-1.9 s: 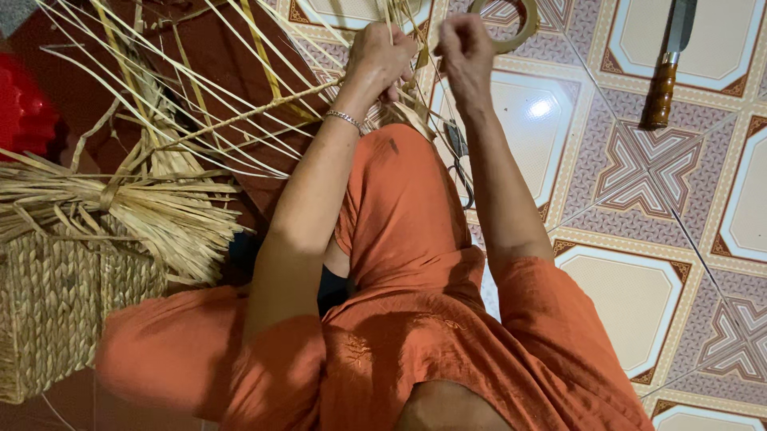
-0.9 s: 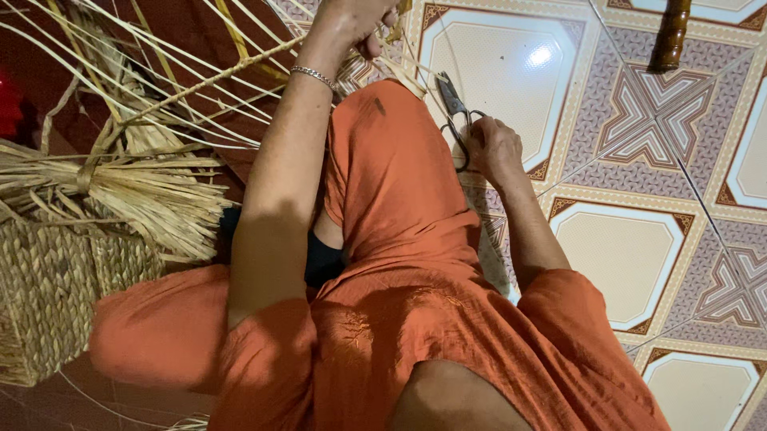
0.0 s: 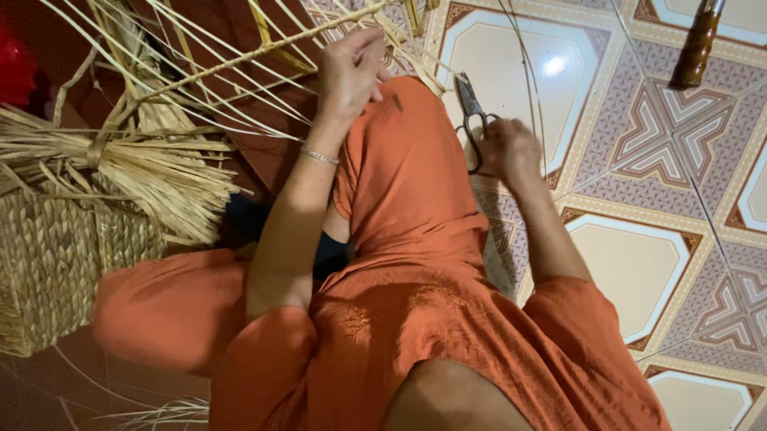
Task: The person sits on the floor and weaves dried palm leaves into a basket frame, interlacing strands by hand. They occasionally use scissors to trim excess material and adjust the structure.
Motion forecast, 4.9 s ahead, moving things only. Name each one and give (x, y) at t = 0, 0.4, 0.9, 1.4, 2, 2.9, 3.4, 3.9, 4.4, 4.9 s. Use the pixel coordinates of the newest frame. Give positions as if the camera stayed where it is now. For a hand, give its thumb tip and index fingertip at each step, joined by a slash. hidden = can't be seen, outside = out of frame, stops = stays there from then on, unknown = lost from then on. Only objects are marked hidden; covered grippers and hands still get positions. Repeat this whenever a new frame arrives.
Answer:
black metal scissors: (473, 116) (464, 117) (501, 110) (405, 76) (397, 59) (499, 121) (509, 123) stops
basket frame with loose strands: (258, 30) (258, 30) (258, 30) (258, 30) (258, 30) (258, 30) (258, 30) (264, 16) stops
short dried palm leaf strip: (395, 50) (388, 41) (373, 56) (373, 43) (377, 45) (409, 93) (437, 78) (432, 51) (433, 36) (430, 31)
left hand: (380, 41)/(386, 35) (390, 32)/(382, 39) (372, 50)/(375, 45) (374, 44)/(377, 53) (380, 48)/(381, 58) (389, 65)/(388, 57) (436, 53)/(438, 53) (412, 0)/outside outside/(421, 5) outside
right hand: (485, 133)/(491, 130) (472, 152)/(486, 132) (511, 125)/(514, 105) (426, 92)/(426, 63) (415, 71)/(426, 52) (505, 154)/(517, 119) (446, 93)/(447, 80) (439, 58)/(439, 66) (431, 35)/(430, 36) (438, 37)/(444, 31)

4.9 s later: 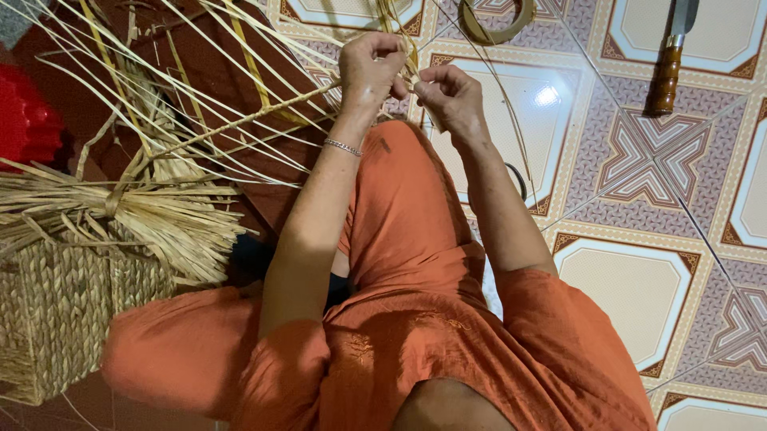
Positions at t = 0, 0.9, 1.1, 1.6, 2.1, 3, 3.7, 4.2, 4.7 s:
short dried palm leaf strip: (411, 81) (417, 52) (412, 33) (403, 26) (402, 31) (402, 32) (398, 36) (404, 41) (417, 71)
left hand: (402, 54)/(400, 40) (403, 56)/(409, 57) (412, 57)/(406, 57) (407, 55)/(405, 67) (405, 49)/(405, 61) (408, 52)/(402, 57) (398, 50)/(398, 40) stops
right hand: (419, 86)/(424, 79) (434, 33)/(433, 34) (416, 0)/outside (423, 11)/outside (408, 36)/(402, 20) (413, 32)/(426, 37) (408, 42)/(409, 34) (423, 45)/(421, 48) (436, 91)/(433, 93)

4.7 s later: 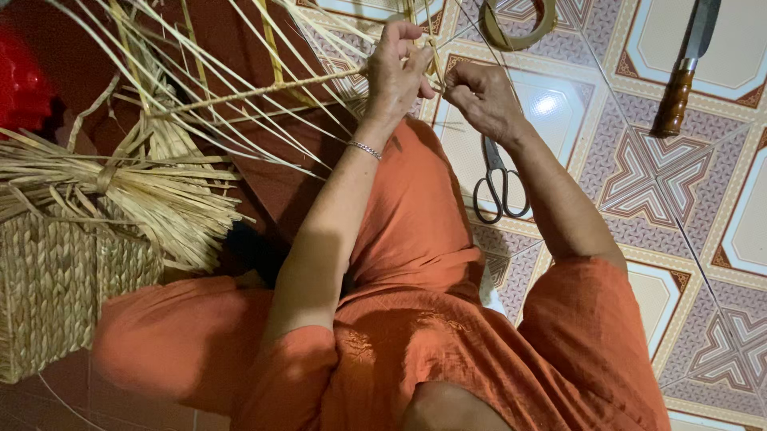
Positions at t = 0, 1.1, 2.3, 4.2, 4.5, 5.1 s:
black metal scissors: (496, 175) (496, 175) (489, 154) hidden hidden hidden
basket frame with loose strands: (276, 60) (272, 48) (267, 62) (322, 112) (331, 111) (323, 103)
left hand: (430, 49)/(417, 34) outside/(415, 9) outside/(386, 8) (223, 158)/(217, 159) (225, 149)/(221, 155) (216, 130)/(230, 131)
right hand: (456, 91)/(452, 93) (430, 67)/(443, 95) (482, 156)/(481, 166) (439, 89)/(440, 71) (385, 116)/(386, 115) (396, 121)/(394, 113)

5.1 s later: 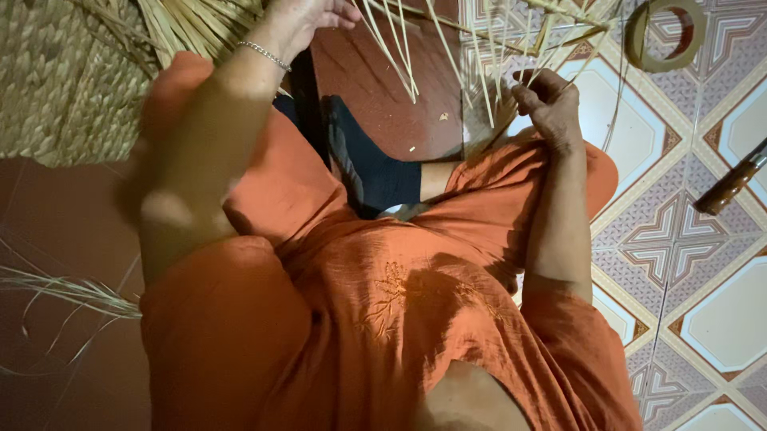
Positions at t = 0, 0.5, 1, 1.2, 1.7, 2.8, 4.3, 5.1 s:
basket frame with loose strands: (467, 24) (476, 30) (476, 24) (475, 24) (472, 22) (478, 21) outside outside
left hand: outside outside/(357, 6) (369, 13)/(356, 14) (367, 10)/(354, 8) (373, 7)/(348, 20) outside outside unknown
right hand: (518, 88)/(519, 80) (519, 82)/(521, 83) (519, 82)/(522, 84) (519, 82)/(522, 81) (518, 80)/(521, 81) (518, 79)/(521, 79) (612, 29)/(621, 31) (581, 6)/outside

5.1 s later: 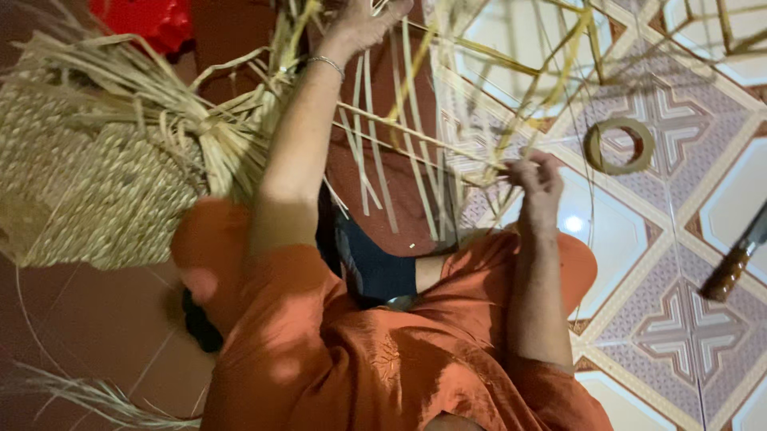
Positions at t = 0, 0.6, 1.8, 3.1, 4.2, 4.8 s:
basket frame with loose strands: (443, 84) (440, 83) (447, 95) (456, 125) (479, 127) (501, 146)
right hand: (521, 163)/(524, 155) (490, 171)/(496, 155) (435, 209)/(437, 202) (500, 107)/(498, 94) (582, 141)/(573, 147) (608, 174)/(593, 180)

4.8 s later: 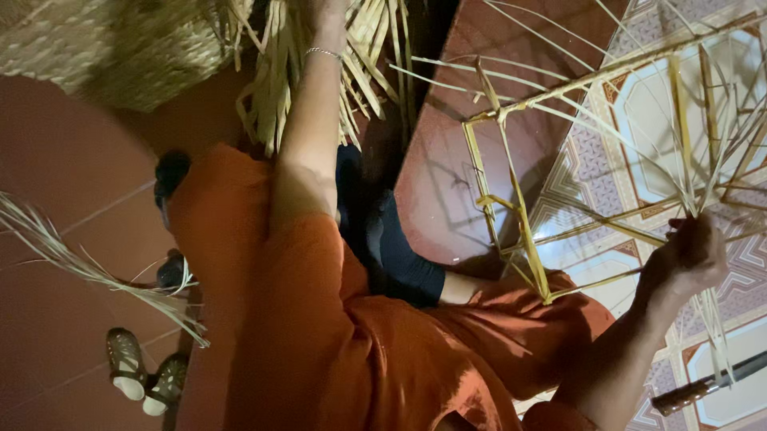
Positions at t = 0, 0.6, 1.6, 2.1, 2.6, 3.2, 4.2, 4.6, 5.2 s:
basket frame with loose strands: (605, 162) (589, 131) (606, 134) (601, 113) (576, 126) (585, 113) (601, 110) (608, 113) (601, 116)
long dried palm leaf strip: hidden hidden (359, 5) (411, 18) (539, 52) (520, 87) (589, 112) (683, 106) (681, 108)
left hand: (354, 8)/(355, 4) (400, 14)/(404, 12) (408, 32)/(408, 19) unknown
right hand: (692, 237)/(674, 235) (667, 186)/(659, 192) (687, 203)/(680, 194) (684, 171)/(683, 163) (672, 160)/(683, 147) (645, 150)/(660, 148) (633, 151)/(649, 148) (671, 146)/(675, 144) (657, 143)/(672, 140)

